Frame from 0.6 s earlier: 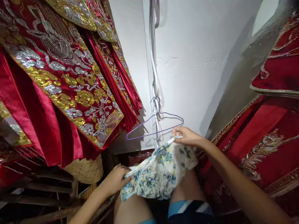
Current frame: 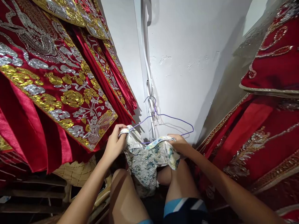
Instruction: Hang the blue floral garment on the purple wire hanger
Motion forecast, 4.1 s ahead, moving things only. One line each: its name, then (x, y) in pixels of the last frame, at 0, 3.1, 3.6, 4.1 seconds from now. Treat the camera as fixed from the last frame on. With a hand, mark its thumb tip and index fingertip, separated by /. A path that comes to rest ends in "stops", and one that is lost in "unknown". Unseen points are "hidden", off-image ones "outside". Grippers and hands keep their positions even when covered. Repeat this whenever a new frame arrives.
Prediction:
blue floral garment: (147, 161) (140, 148) (154, 163) (145, 160)
purple wire hanger: (158, 126) hidden (156, 124) (152, 126)
right hand: (167, 142)/(172, 144) (158, 195)/(147, 197) (171, 178)/(164, 187) (165, 170)/(165, 185)

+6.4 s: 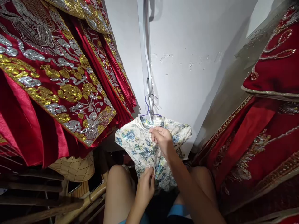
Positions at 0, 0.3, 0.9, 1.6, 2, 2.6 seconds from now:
blue floral garment: (152, 149) (152, 152) (142, 147) (162, 172) (164, 178) (145, 155)
left hand: (155, 174)/(156, 178) (146, 152)/(147, 145) (106, 127)/(107, 129) (154, 158)/(155, 163) (156, 171)/(155, 176) (118, 144)/(120, 140)
right hand: (151, 128)/(150, 133) (150, 130)/(149, 135) (148, 151)/(152, 157) (162, 158)/(160, 167) (158, 167)/(159, 163) (159, 132)/(162, 135)

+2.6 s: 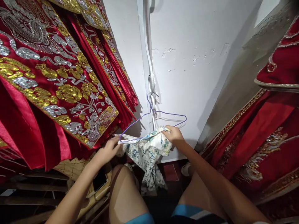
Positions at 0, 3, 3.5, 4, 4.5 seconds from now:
blue floral garment: (149, 156) (161, 151) (153, 156) (148, 153) (147, 152)
purple wire hanger: (152, 123) (164, 117) (152, 125) stops
right hand: (162, 131)/(166, 135) (205, 126)/(201, 128) (194, 148)/(195, 147) (159, 162)/(160, 170) (161, 164)/(165, 173)

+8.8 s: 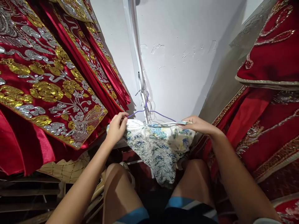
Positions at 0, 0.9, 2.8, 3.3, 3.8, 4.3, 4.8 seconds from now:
blue floral garment: (154, 146) (156, 148) (138, 153) (138, 152) (138, 153) (139, 149) (146, 143)
purple wire hanger: (147, 118) (147, 117) (140, 122) stops
left hand: (127, 119)/(129, 116) (134, 115)/(133, 109) unknown
right hand: (182, 129)/(181, 129) (180, 116)/(171, 121) (151, 166)/(153, 174) (153, 166)/(157, 172) (154, 166)/(155, 174) (154, 167)/(153, 175) (153, 168)/(151, 175)

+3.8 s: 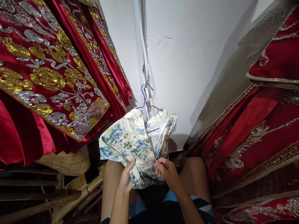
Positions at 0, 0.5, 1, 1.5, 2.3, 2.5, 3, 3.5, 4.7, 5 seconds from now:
blue floral garment: (139, 148) (140, 145) (147, 139) (143, 139) (144, 139) (145, 140) (145, 141) (145, 141) (148, 139) (155, 148)
left hand: (135, 158)/(138, 153) (132, 155)/(134, 151) (146, 164)/(144, 161) (153, 164)/(154, 164) (151, 163)/(152, 164) (151, 163)/(152, 164) (152, 163)/(153, 165) (155, 165)/(156, 167) unknown
right hand: (155, 161)/(155, 170) (155, 163)/(154, 170) (154, 163)/(152, 170) (153, 162)/(151, 169) (151, 147)/(147, 153) (150, 143)/(147, 149) (149, 131)/(145, 137) (151, 121)/(147, 126) (149, 150)/(148, 156) (159, 157)/(158, 163)

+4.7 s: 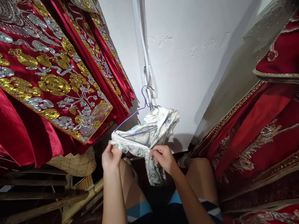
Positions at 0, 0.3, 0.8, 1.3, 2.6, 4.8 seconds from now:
blue floral garment: (152, 140) (159, 149) (163, 163) (157, 164) (150, 151) (138, 177)
purple wire hanger: (143, 120) (143, 120) (143, 120) (143, 120) (154, 116) (116, 167)
right hand: (153, 151)/(152, 157) (163, 158)/(162, 165) (154, 172)/(151, 160) (162, 144)/(157, 141) (168, 129)/(166, 125) (176, 146)/(168, 145)

